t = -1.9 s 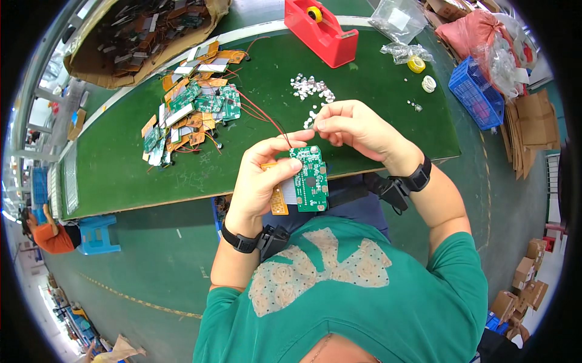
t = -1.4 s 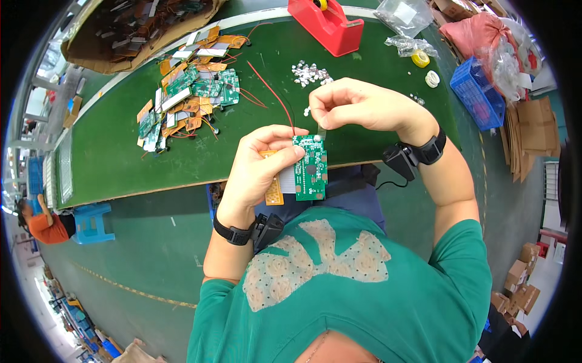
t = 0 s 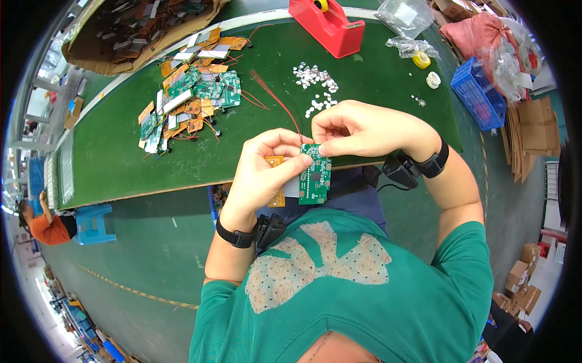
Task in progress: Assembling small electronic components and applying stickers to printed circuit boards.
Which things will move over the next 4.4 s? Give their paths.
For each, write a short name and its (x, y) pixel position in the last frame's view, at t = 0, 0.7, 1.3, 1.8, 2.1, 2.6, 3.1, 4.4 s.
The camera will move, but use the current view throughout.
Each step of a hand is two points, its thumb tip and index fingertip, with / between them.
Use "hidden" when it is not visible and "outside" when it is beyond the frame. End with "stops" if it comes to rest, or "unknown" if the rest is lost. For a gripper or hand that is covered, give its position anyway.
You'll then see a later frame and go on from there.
green circuit board with ribbon cable, orange strip and wires: (310, 176) (314, 182) (301, 159) (315, 172) (318, 173) (302, 154) (307, 155) (330, 156)
small round metal dome: hidden hidden hidden hidden hidden hidden (340, 105) (349, 118)
left hand: (309, 161)/(306, 145) (313, 165)/(306, 152) (290, 144)/(280, 134) (298, 153)/(286, 130) (312, 179)/(326, 138) (299, 156)/(308, 143) (302, 156)/(311, 145) (326, 160)/(338, 132)
right hand: (322, 152)/(331, 149) (334, 159)/(340, 152) (320, 143)/(327, 141) (334, 168)/(341, 172) (341, 169)/(346, 170) (338, 103)/(340, 101) (347, 106)/(348, 104) (352, 125)/(355, 121)

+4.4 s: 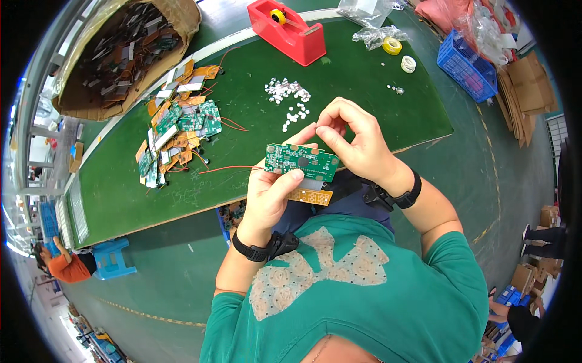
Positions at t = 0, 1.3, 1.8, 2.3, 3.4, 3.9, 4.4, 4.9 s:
green circuit board with ribbon cable, orange strip and wires: (303, 167) (297, 153) (295, 153) (308, 158) (303, 161) (300, 165) (303, 165) (304, 167)
piece of clear tape: hidden hidden hidden hidden hidden hidden (321, 32) (314, 131)
left hand: (299, 172)/(308, 142) (298, 162)/(302, 140) (308, 160)/(310, 154) (315, 163)/(316, 155) (301, 156)/(302, 149) (299, 161)/(301, 155) (301, 160)/(303, 153) (305, 161)/(312, 135)
right hand: (321, 131)/(324, 127) (323, 124)/(325, 121) (312, 138)/(316, 133) (309, 141)/(312, 140) (311, 21)/(316, 25) (312, 28)/(314, 25) (324, 37)/(332, 22) (313, 127)/(295, 111)

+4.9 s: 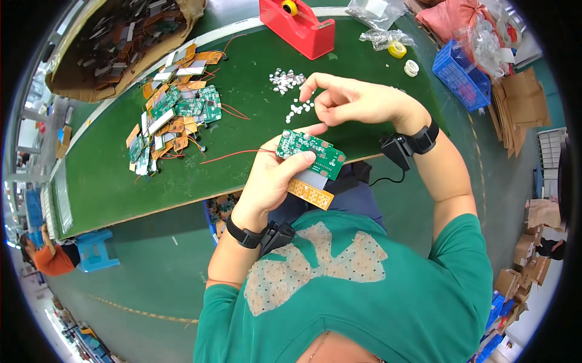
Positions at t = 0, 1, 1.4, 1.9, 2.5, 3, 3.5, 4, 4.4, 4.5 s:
green circuit board with ribbon cable, orange strip and wires: (312, 161) (305, 160) (308, 159) (305, 159) (319, 165) (317, 171) (300, 167) (297, 163) stops
piece of clear tape: (323, 125) (314, 123) (308, 136) hidden hidden hidden hidden hidden hidden hidden
left hand: (313, 154)/(321, 129) (305, 154)/(310, 133) (310, 153)/(312, 147) (309, 158)/(308, 149) (322, 160)/(324, 150) (320, 167)/(320, 159) (300, 162)/(304, 157) (296, 157)/(299, 150) stops
right hand: (323, 121)/(305, 104) (323, 123)/(323, 127) (314, 136)/(319, 139) (303, 139)/(314, 129) (324, 147)/(328, 145) (313, 159)/(323, 157) (319, 106)/(320, 102) (324, 114)/(324, 111) (319, 110)/(319, 106) (318, 111)/(320, 108)

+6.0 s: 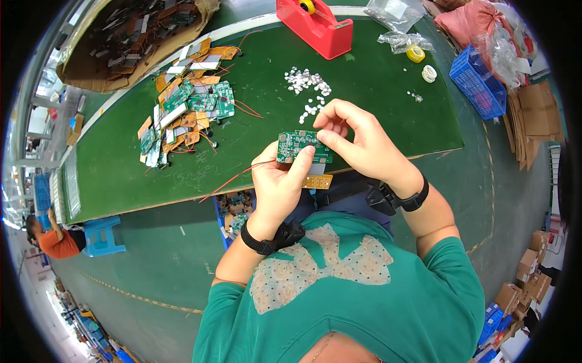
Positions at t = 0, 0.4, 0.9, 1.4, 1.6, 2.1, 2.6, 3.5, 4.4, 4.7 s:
green circuit board with ribbon cable, orange strip and wires: (306, 152) (312, 153) (314, 150) (305, 155) (304, 156) (304, 157) (315, 164) (307, 163) (303, 159) (301, 157)
piece of clear tape: hidden hidden hidden hidden hidden (344, 29) (327, 123) (321, 121) hidden hidden
left hand: (310, 150)/(309, 143) (316, 153)/(312, 143) (314, 143)/(314, 138) (303, 149)/(303, 142) (302, 149)/(302, 142) (303, 150)/(303, 144) (318, 155)/(324, 128) (310, 155)/(317, 130) (307, 151)/(308, 130) (303, 152)/(303, 135)
right hand: (323, 136)/(326, 131) (322, 135)/(325, 139) (345, 81)/(340, 82) (325, 19)/(331, 23) (334, 17)/(338, 20) (347, 34)/(357, 19) (335, 120)/(312, 99) (327, 121)/(328, 126) (314, 148)/(328, 138) (312, 138)/(321, 127)

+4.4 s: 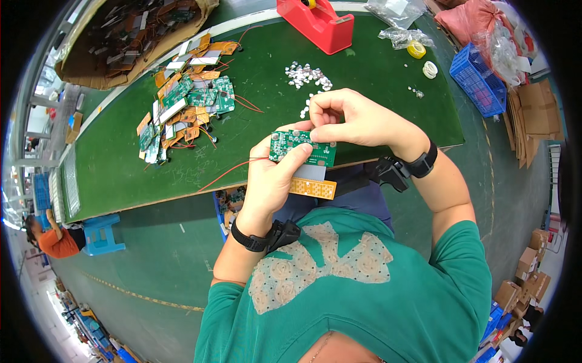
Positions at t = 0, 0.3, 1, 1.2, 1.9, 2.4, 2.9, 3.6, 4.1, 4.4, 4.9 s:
green circuit board with ribbon cable, orange strip and wires: (305, 153) (302, 151) (315, 161) (314, 163) (308, 168) (308, 165) (304, 162) (314, 162) (312, 153) (302, 142) (305, 143)
left hand: (308, 145)/(309, 124) (305, 146)/(304, 129) (321, 155)/(318, 132) (319, 156)/(317, 137) (315, 163)/(316, 157) (316, 160)/(319, 150) (311, 157)/(314, 143) (322, 157)/(324, 120) (323, 151)/(326, 118) (305, 134)/(302, 129) (309, 139)/(307, 137)
right hand: (316, 142)/(330, 133) (313, 133)/(323, 121) (335, 147)/(339, 145) (325, 146)/(334, 148) (330, 107)/(328, 103) (327, 108)/(328, 105) (334, 108)/(335, 104) (330, 125)/(334, 126) (338, 115)/(340, 113) (329, 126)/(332, 124) (327, 119)/(329, 115)

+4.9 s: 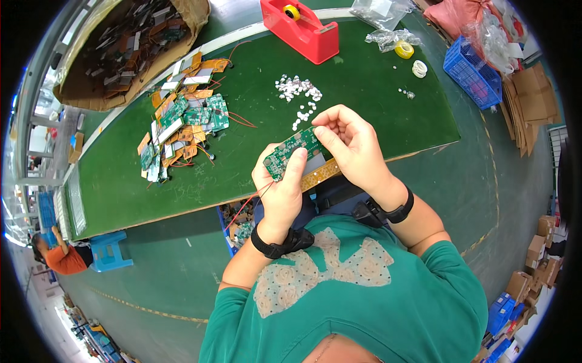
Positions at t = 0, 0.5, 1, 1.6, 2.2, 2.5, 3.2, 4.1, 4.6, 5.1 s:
green circuit board with ribbon cable, orange strip and wires: (296, 155) (298, 156) (316, 155) (326, 166) (310, 170) (308, 172) (312, 171) (325, 181) (313, 176) (311, 166)
piece of clear tape: hidden hidden hidden hidden hidden hidden (327, 30) (331, 138) (322, 130) (319, 132)
left hand: (301, 151)/(298, 150) (303, 152)/(299, 146) (304, 163)/(297, 136) (318, 151)/(319, 158) (300, 156)/(300, 165) (299, 159)/(300, 167) (303, 157)/(303, 166) (317, 163)/(312, 176) (302, 160)/(299, 173) (302, 152)/(301, 163)
right hand: (316, 130)/(318, 126) (315, 133)/(316, 136) (328, 132)/(329, 135) (338, 122)/(331, 131) (316, 24)/(322, 27) (319, 23)/(325, 25) (329, 34)/(341, 19) (333, 138)/(318, 117) (333, 128)/(329, 133) (325, 128)/(330, 133)

